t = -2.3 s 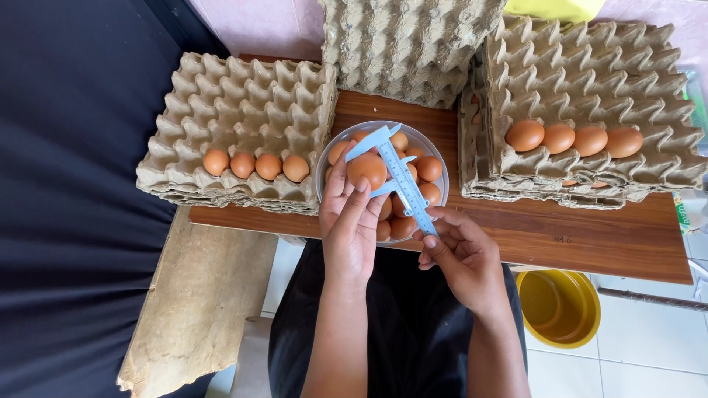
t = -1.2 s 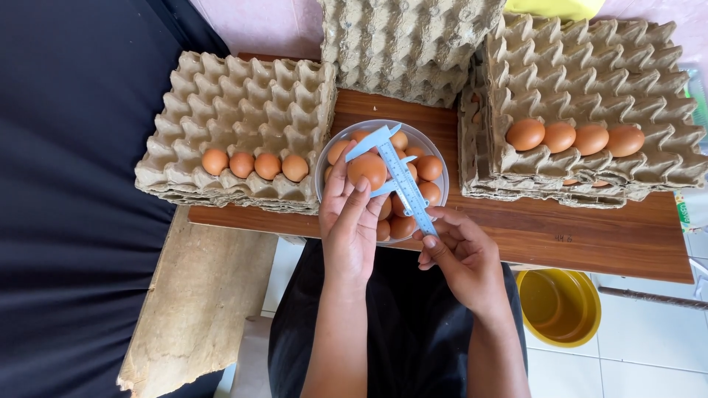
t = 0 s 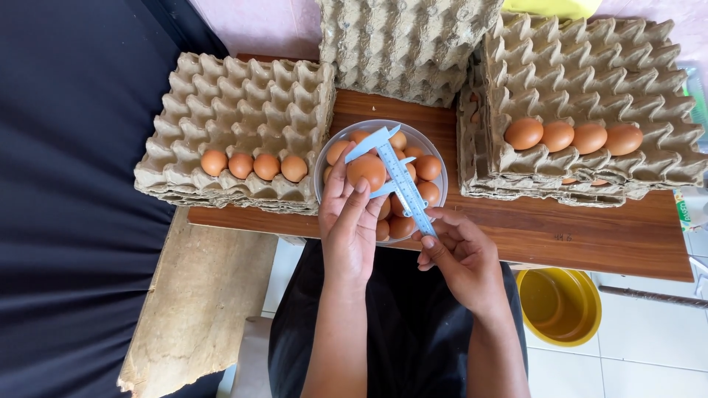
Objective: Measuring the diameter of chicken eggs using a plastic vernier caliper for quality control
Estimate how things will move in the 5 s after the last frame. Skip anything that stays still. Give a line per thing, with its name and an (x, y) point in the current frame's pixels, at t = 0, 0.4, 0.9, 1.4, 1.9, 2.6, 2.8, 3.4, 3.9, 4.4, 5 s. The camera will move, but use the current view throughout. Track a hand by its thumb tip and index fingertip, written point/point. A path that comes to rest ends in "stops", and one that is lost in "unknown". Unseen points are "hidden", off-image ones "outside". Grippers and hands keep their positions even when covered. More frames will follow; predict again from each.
brown chicken egg: (365, 172) (366, 173) (365, 171) (357, 176) (349, 182) (362, 174) stops

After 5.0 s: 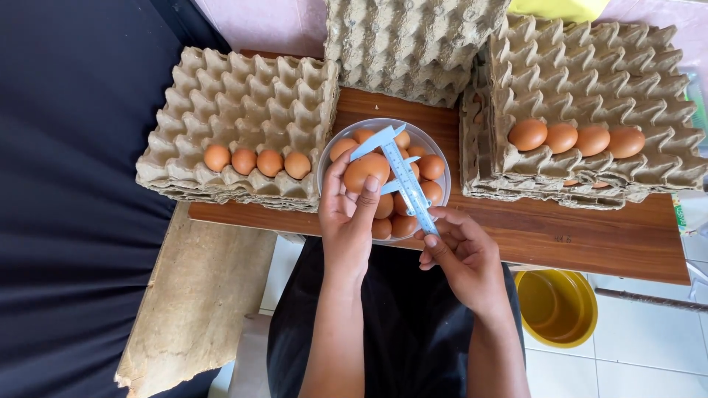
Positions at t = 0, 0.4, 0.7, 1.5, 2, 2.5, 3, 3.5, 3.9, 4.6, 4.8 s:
left hand: (375, 179)/(354, 146) (375, 179)/(354, 146) (375, 178)/(354, 147) (374, 177)/(353, 146) (374, 176)/(353, 146) (374, 179)/(354, 146) (374, 177)/(350, 145) (370, 178)/(353, 148) (351, 174)/(336, 142) (343, 177)/(348, 139) (348, 178)/(351, 141)
right hand: (429, 238)/(430, 212) (429, 239)/(430, 211) (429, 239)/(430, 211) (429, 236)/(430, 209) (429, 237)/(430, 210) (429, 237)/(430, 210) (428, 238)/(429, 211) (432, 237)/(433, 211) (436, 237)/(445, 199) (432, 243)/(437, 201) (433, 243)/(438, 205)

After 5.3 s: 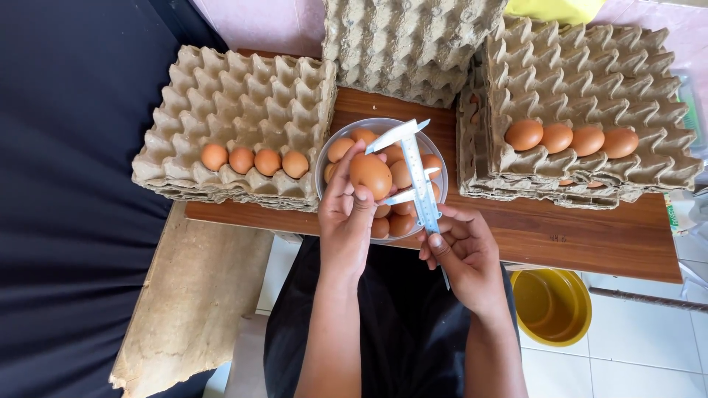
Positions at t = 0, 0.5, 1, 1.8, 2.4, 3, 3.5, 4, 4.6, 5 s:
light blue plastic vernier caliper: (417, 174) (409, 174) stops

